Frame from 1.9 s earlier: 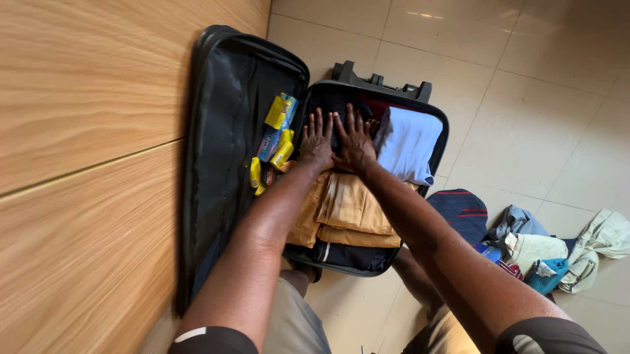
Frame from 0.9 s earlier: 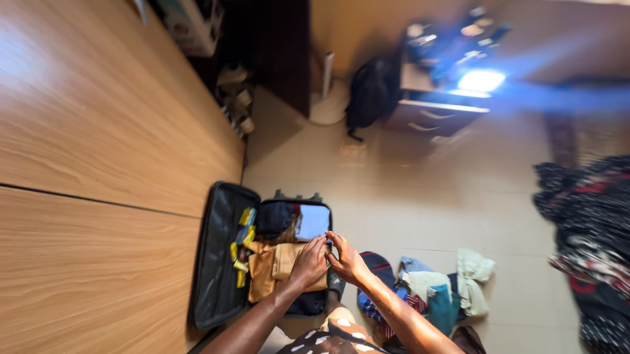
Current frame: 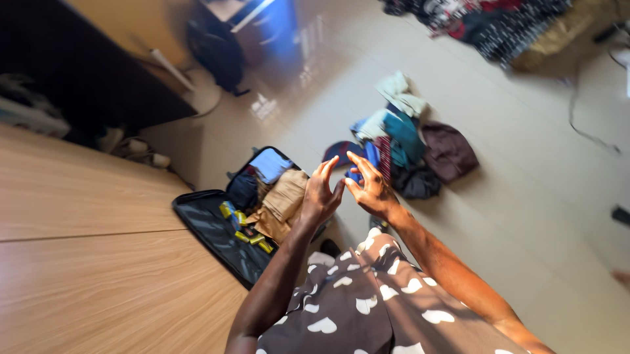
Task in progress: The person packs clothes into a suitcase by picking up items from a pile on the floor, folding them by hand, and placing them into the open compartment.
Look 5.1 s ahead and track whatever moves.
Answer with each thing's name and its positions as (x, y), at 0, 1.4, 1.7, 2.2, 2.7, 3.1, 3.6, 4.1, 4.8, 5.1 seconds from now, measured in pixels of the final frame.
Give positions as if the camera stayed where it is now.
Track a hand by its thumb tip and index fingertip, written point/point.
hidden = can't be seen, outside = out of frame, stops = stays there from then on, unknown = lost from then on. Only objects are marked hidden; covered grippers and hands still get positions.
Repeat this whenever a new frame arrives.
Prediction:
teal knit shirt: (404, 135) (404, 135) (404, 135) (404, 135) (404, 135) (404, 135) (404, 135) (401, 133) (466, 107) (521, 85)
left hand: (344, 181)/(336, 156) (466, 134)/(456, 113) (458, 108)/(455, 86) (458, 92)/(449, 80) (425, 106)/(419, 105) (411, 119)/(406, 118) (406, 130)/(403, 125) (408, 136)/(404, 132) (437, 105)/(456, 125) (520, 49)/(524, 56)
right hand: (347, 182)/(350, 152) (465, 136)/(469, 115) (464, 108)/(473, 89) (460, 95)/(462, 82) (436, 121)/(436, 113) (412, 140)/(416, 131) (397, 149)/(398, 140) (412, 133)/(413, 132) (524, 91)/(507, 83) (578, 95)/(560, 88)

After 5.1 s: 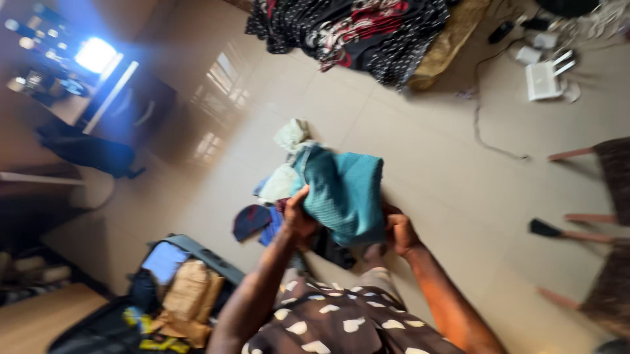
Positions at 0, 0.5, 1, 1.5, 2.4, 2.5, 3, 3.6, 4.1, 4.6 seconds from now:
teal knit shirt: (345, 195) (465, 132) (441, 86) outside outside outside outside outside outside outside
left hand: (305, 188)/(322, 183) (458, 147)/(457, 126) (428, 92)/(413, 82) (355, 5)/outside outside outside outside outside outside outside
right hand: (385, 218)/(371, 206) (500, 148)/(538, 95) (492, 58)/(502, 46) outside outside outside outside outside outside outside

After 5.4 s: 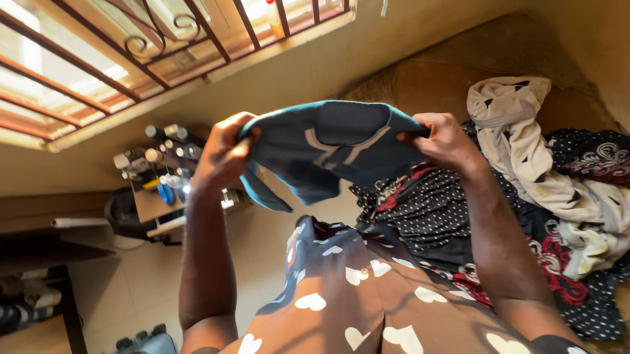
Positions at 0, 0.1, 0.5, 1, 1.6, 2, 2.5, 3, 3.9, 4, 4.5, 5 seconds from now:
teal knit shirt: (330, 148) (332, 139) (340, 135) (337, 134) (317, 171) (335, 156) (336, 165) (336, 159) (324, 144) (324, 140) (336, 135) (330, 128)
left hand: (256, 132)/(261, 134) (256, 124)/(259, 128) (271, 138)/(278, 128) (307, 117)/(318, 120) (316, 137)/(326, 140) (308, 152)/(303, 137) (326, 147)/(322, 143) (329, 125)/(328, 122) (235, 107)/(244, 105) (244, 113)/(255, 109) (313, 128)/(329, 117) (324, 145)/(314, 108)
right hand: (406, 138)/(404, 135) (413, 129)/(406, 126) (409, 99)/(407, 108) (378, 100)/(377, 129) (326, 175)/(319, 139) (357, 161)/(342, 137) (369, 160)/(356, 137) (371, 157)/(375, 151) (397, 129)/(397, 122) (396, 125)/(397, 117) (363, 135)/(358, 107) (380, 135)/(363, 129)

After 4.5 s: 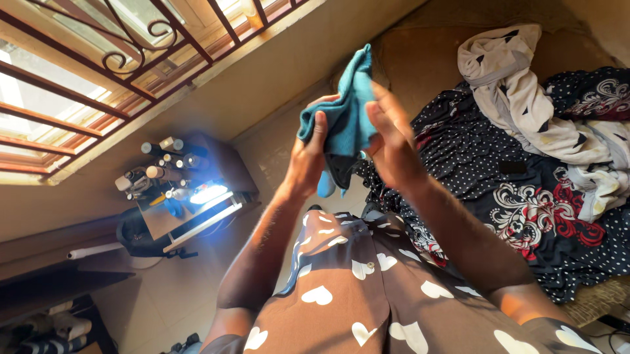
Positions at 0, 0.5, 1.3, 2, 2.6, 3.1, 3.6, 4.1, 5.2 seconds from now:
teal knit shirt: (345, 118) (336, 112) (345, 114) (368, 178) (373, 151) (361, 130) (346, 119) (340, 106) (357, 140)
left hand: (320, 115)/(333, 101) (332, 131)/(316, 94) (268, 123)/(324, 112) (317, 164)/(316, 154) (286, 131)/(321, 130) (322, 140)/(317, 112) (287, 122)/(304, 101) (315, 123)/(309, 94) (283, 118)/(315, 124)
right hand: (376, 112)/(363, 85) (393, 109)/(371, 107) (373, 114)/(365, 104) (409, 140)/(400, 150) (417, 122)/(409, 131) (421, 103)/(384, 98) (389, 130)/(378, 91) (388, 128)/(380, 83) (417, 102)/(389, 106)

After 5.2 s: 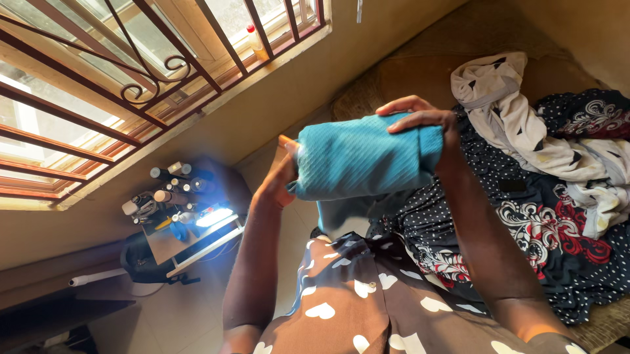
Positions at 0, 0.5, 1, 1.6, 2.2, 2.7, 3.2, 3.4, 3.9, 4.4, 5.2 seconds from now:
teal knit shirt: (364, 160) (359, 142) (366, 130) (368, 132) (375, 164) (385, 163) (402, 178) (399, 169) (395, 153) (379, 138) (336, 164)
left hand: (294, 142)/(323, 147) (331, 150)/(311, 118) (333, 147)/(325, 120) (323, 147)/(326, 131) (323, 165)/(319, 125) (321, 154)/(336, 147) (356, 176)/(360, 147) (351, 170)/(351, 143) (351, 168)/(348, 144) (352, 177)/(334, 145) (252, 159)/(281, 147)
right hand: (420, 125)/(393, 129) (433, 125)/(389, 130) (392, 137)/(388, 114) (399, 137)/(392, 109) (425, 158)/(413, 147) (433, 155)/(424, 146) (448, 156)/(437, 116) (459, 147)/(422, 139) (436, 158)/(426, 125) (424, 157)/(417, 114) (368, 162)/(354, 144)

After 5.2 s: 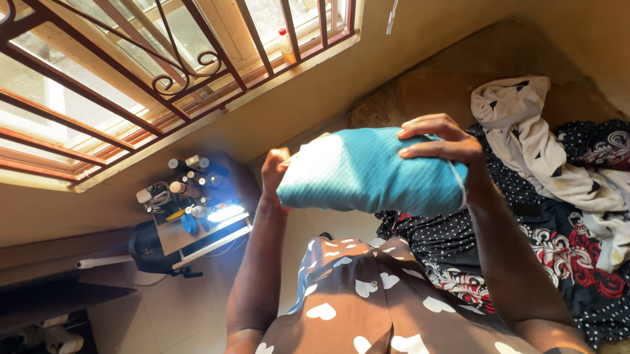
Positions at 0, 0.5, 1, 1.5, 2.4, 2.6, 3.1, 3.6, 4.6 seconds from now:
teal knit shirt: (372, 171) (330, 155) (332, 165) (324, 178) (350, 128) (347, 107) (337, 97) (274, 89) (221, 185)
left hand: (284, 159)/(311, 150) (314, 176)/(303, 127) (316, 174)/(324, 150) (280, 142)/(318, 150) (332, 114)/(334, 98) (325, 84)/(329, 76) (301, 77)/(317, 74) (283, 99)/(273, 86) (196, 247)/(224, 213)
right hand: (415, 173)/(402, 154) (402, 157)/(389, 115) (337, 188)/(337, 152) (341, 190)/(333, 159) (360, 128)/(370, 116) (366, 118)/(362, 104) (365, 118)/(353, 103) (288, 92)/(262, 33) (200, 155)/(182, 164)

